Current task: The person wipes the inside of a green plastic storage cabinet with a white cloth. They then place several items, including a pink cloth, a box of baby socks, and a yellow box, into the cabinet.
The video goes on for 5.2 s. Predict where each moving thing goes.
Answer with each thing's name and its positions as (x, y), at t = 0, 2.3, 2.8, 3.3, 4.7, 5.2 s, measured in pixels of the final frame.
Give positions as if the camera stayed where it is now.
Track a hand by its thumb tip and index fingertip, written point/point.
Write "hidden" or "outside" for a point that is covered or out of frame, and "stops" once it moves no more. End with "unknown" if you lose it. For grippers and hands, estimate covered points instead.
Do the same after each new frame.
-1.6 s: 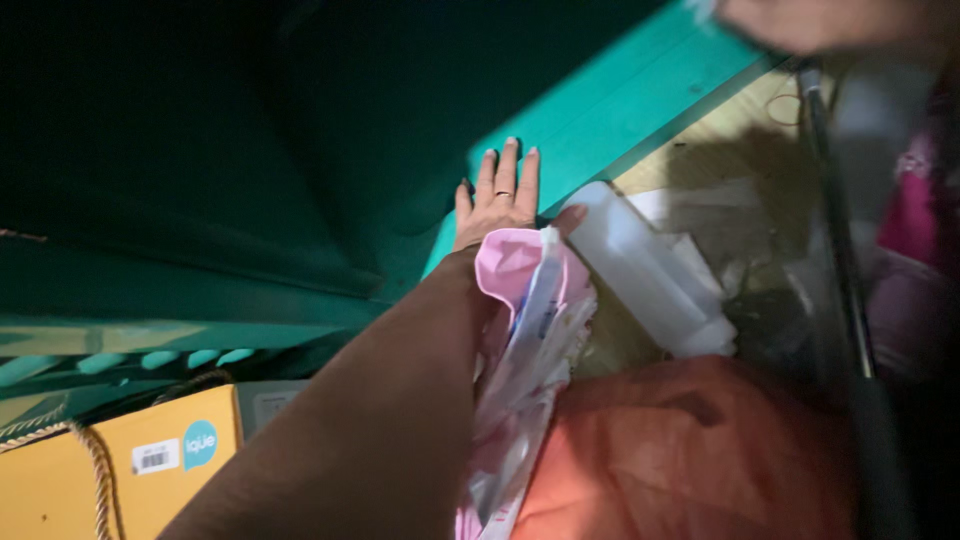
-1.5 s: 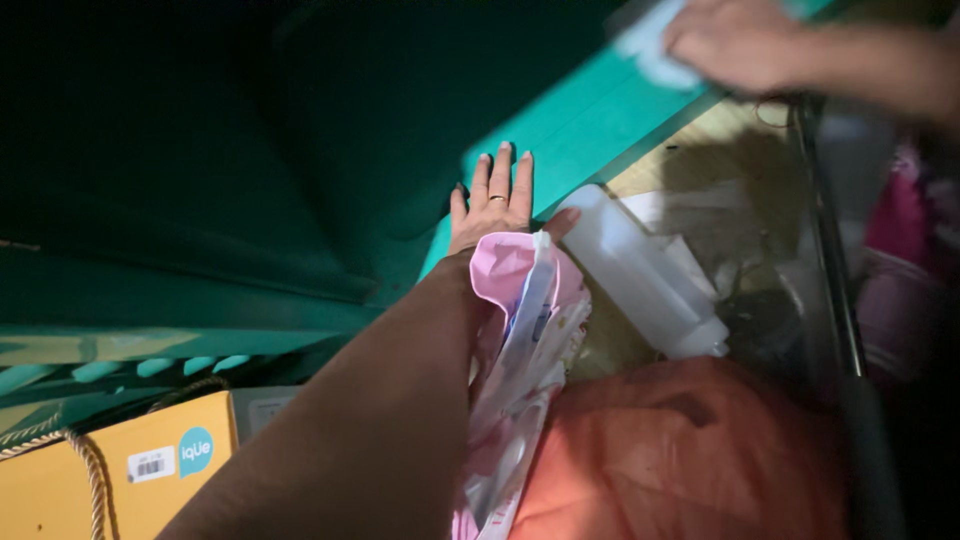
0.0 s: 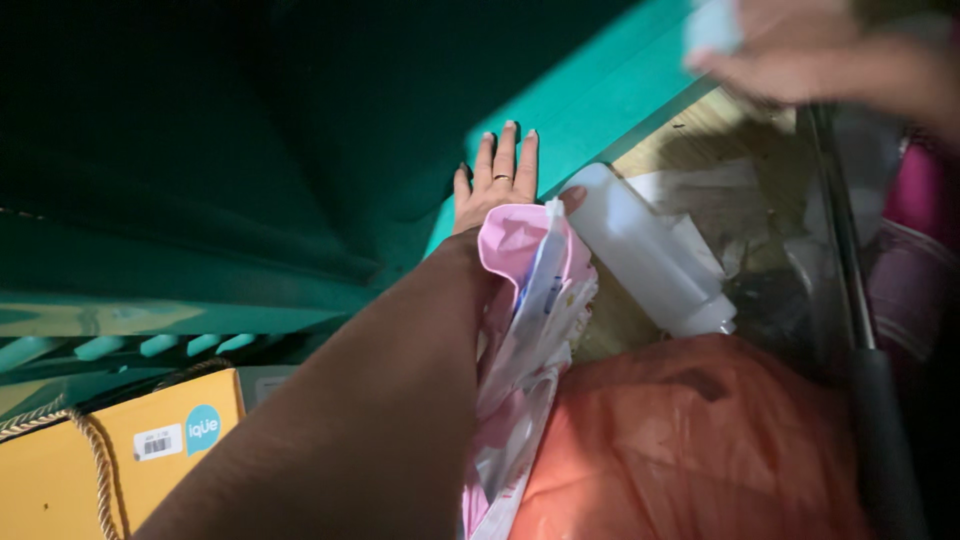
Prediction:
white wiping cloth: (711, 30) hidden hidden hidden (570, 128) (453, 208)
plastic bag with pink ribboned cloth: (525, 360) (525, 360) (525, 360) (525, 360) (522, 376) (494, 403)
left hand: (579, 201)/(525, 134) (655, 168)/(648, 62) (642, 173)/(630, 70) (643, 190)/(638, 83) (458, 295)/(441, 270) (416, 340)/(425, 304)
right hand: (670, 93)/(704, 1) (708, 39)/(736, 11) unknown

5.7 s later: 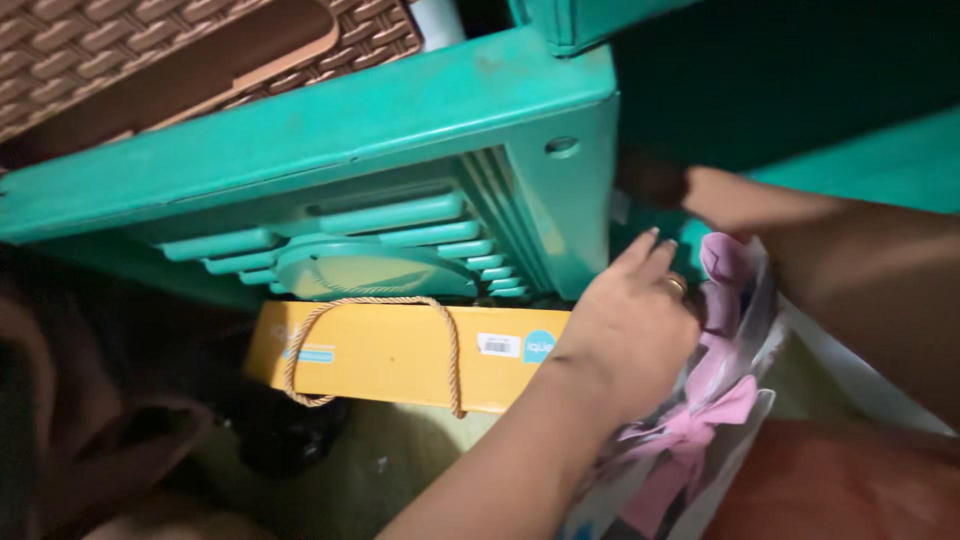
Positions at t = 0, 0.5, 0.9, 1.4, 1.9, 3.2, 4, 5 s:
white wiping cloth: (619, 207) (602, 243) (611, 174) (613, 199) (615, 224) (802, 188) outside (800, 229)
plastic bag with pink ribboned cloth: (690, 413) (702, 415) (663, 425) (715, 451) (683, 461) (675, 464) (677, 463) (683, 462)
left hand: (661, 341)/(659, 324) (625, 343)/(625, 321) (671, 352)/(672, 335) (745, 366)/(732, 284) (740, 375)/(706, 299) (745, 375)/(693, 320) (764, 379)/(685, 322) (765, 378)/(683, 332)
right hand: (642, 232)/(651, 225) (629, 250)/(635, 241) (641, 251)/(647, 241) (627, 280)/(633, 272) (659, 311)/(666, 297) (802, 227)/(798, 207) (864, 237)/(915, 217) (834, 247)/(805, 237)

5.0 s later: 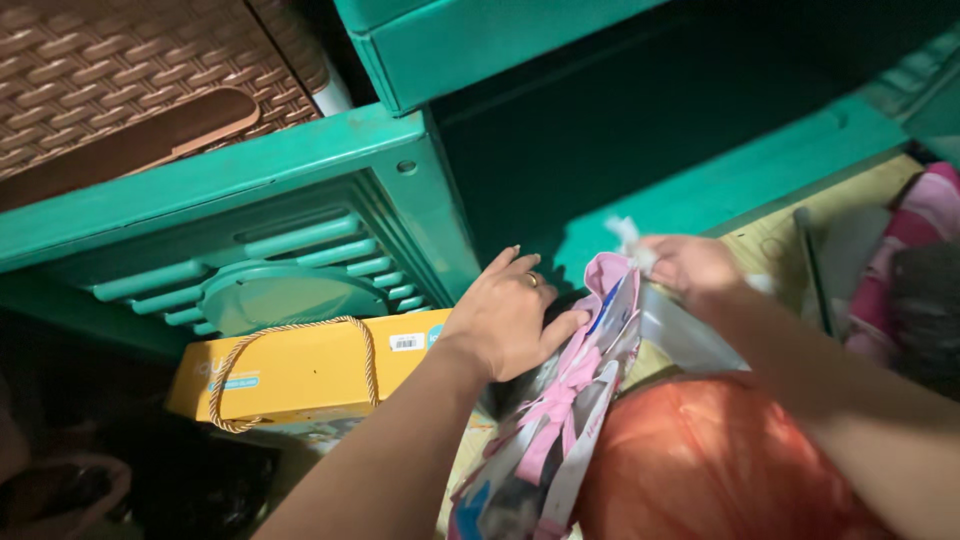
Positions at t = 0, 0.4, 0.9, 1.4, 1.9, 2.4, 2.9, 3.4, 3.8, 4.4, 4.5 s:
white wiping cloth: (630, 243) (689, 193) (379, 188) (221, 130) (241, 138) (283, 107) (285, 129) (301, 159) (331, 148) (301, 262) (322, 213)
green plastic cabinet door: (278, 247) (278, 247) (278, 247) (254, 260) (261, 267) (252, 265) (266, 264) stops
plastic bag with pink ribboned cloth: (558, 402) (552, 424) (515, 429) stops
left hand: (584, 315)/(543, 307) (555, 333)/(551, 329) (174, 288)/(147, 262) (11, 258)/outside (30, 264)/outside (43, 275)/outside (66, 271)/outside (80, 279)/outside (93, 285)/outside (104, 296)/outside (103, 296)/outside
right hand: (652, 252)/(636, 249) (726, 210)/(694, 176) (400, 209)/(391, 185) (176, 262)/(162, 151) (208, 285)/(162, 137) (133, 220)/(214, 93) (211, 279)/(194, 109) (233, 295)/(194, 134) (199, 251)/(184, 104) (343, 217)/(276, 160) (357, 148)/(342, 122)

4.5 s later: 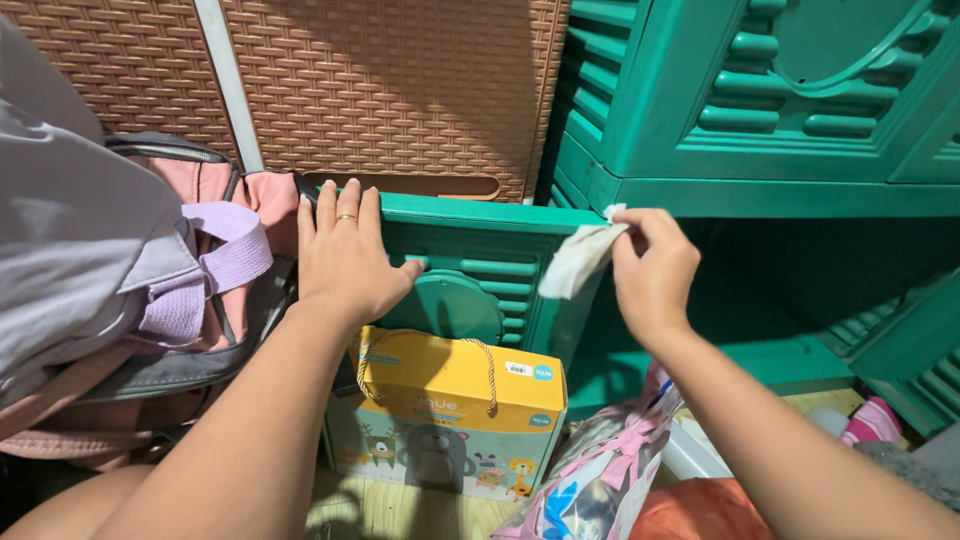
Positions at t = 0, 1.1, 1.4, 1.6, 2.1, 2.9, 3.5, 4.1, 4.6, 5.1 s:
white wiping cloth: (579, 258) (568, 255) (501, 247) (458, 242) (443, 198) (311, 218) (315, 231) (348, 219) (351, 237) (440, 222)
green plastic cabinet door: (453, 289) (455, 292) (447, 299) (447, 293) (432, 290) (418, 299) (423, 303) (431, 300) (439, 304) (431, 305)
left hand: (421, 265)/(366, 187) (419, 265)/(367, 186) (404, 267)/(371, 187) (352, 273)/(329, 176) (296, 281)/(267, 198) (305, 284)/(241, 205) (258, 273)/(217, 201) (304, 277)/(268, 201) (314, 290)/(264, 216) (321, 280)/(265, 217)
right hand: (623, 232)/(621, 218) (583, 238)/(585, 219) (437, 258)/(461, 195) (452, 255)/(461, 198) (438, 240)/(454, 195) (323, 223)/(288, 194) (335, 232)/(285, 188) (369, 219)/(372, 192) (380, 222)/(370, 193) (448, 220)/(447, 216)

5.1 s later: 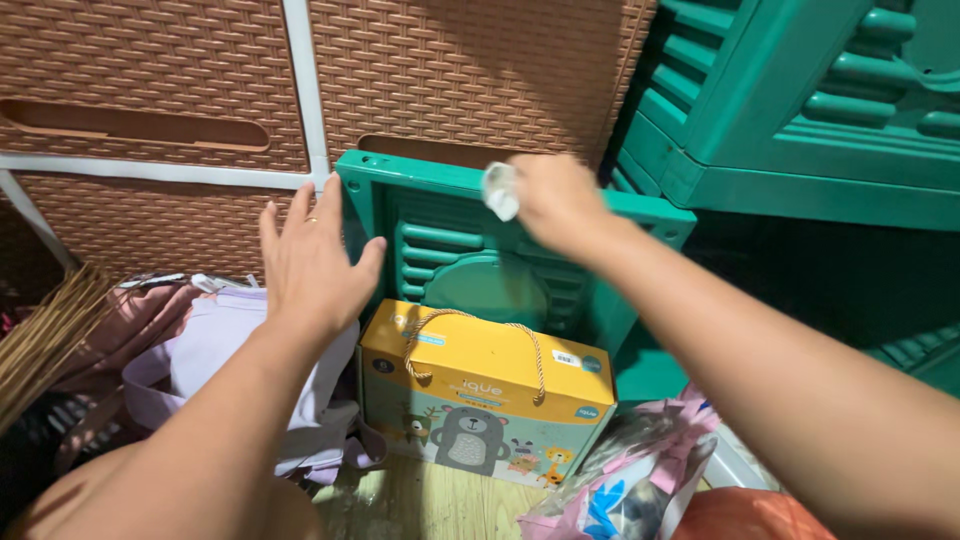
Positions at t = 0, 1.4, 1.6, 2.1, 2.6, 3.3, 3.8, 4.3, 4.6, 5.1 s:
white wiping cloth: (501, 191) (463, 221) (516, 242) (509, 260) (552, 265) (565, 261) (562, 286) (549, 288) (589, 311) (626, 294)
left hand: (378, 243)/(326, 173) (379, 262)/(326, 181) (382, 262)/(329, 183) (384, 257)/(330, 180) (388, 263)/(332, 184) (414, 279)/(377, 189) (418, 285)/(380, 192) stops
right hand: (510, 189)/(508, 185) (495, 248)/(478, 187) (524, 311)/(519, 243) (505, 310)/(521, 248) (550, 313)/(562, 251) (563, 322)/(559, 266) (580, 326)/(584, 257) (567, 314)/(569, 262) (617, 299)/(618, 288) (635, 271)/(640, 252)

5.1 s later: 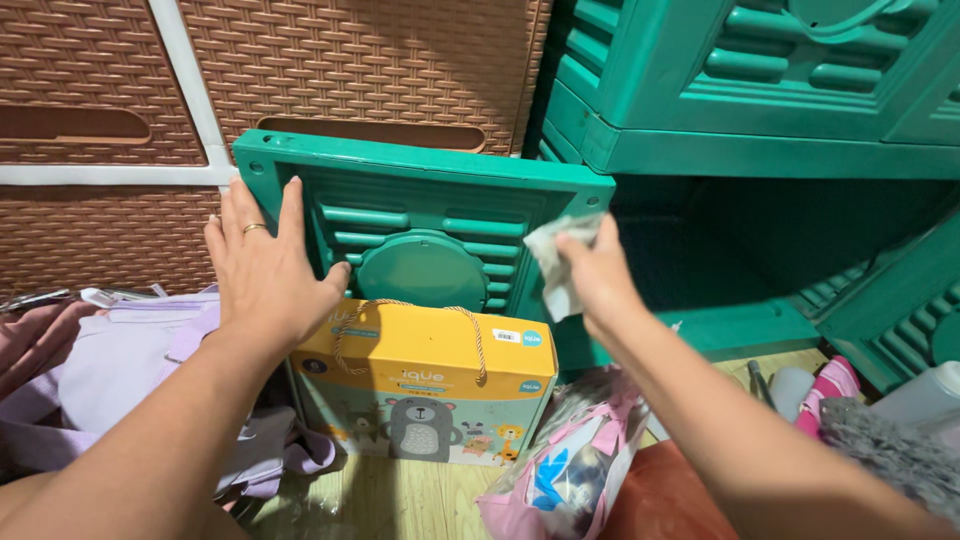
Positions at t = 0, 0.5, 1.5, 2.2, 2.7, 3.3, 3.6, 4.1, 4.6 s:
white wiping cloth: (558, 262) (565, 266) (557, 227) (520, 334) (509, 346) (498, 359) (471, 358) (476, 362) (425, 343)
yellow box with rope handle: (423, 382) (423, 382) (440, 389) (432, 434) (410, 464) (396, 462) (397, 457) (393, 456) (384, 455)
left hand: (345, 269)/(288, 178) (341, 256)/(316, 184) (421, 401)/(442, 343) (435, 385)/(404, 358) (349, 377)/(296, 299) (338, 378)/(321, 315) (338, 380)/(317, 326) (335, 376)/(317, 321) (341, 372)/(324, 289)
right hand: (565, 239)/(569, 220) (574, 246)/(565, 225) (553, 290)/(537, 256) (518, 377)/(510, 364) (510, 382)/(504, 372) (478, 417)/(464, 366) (494, 387)/(470, 376) (497, 384)/(485, 363) (439, 376)/(432, 359)

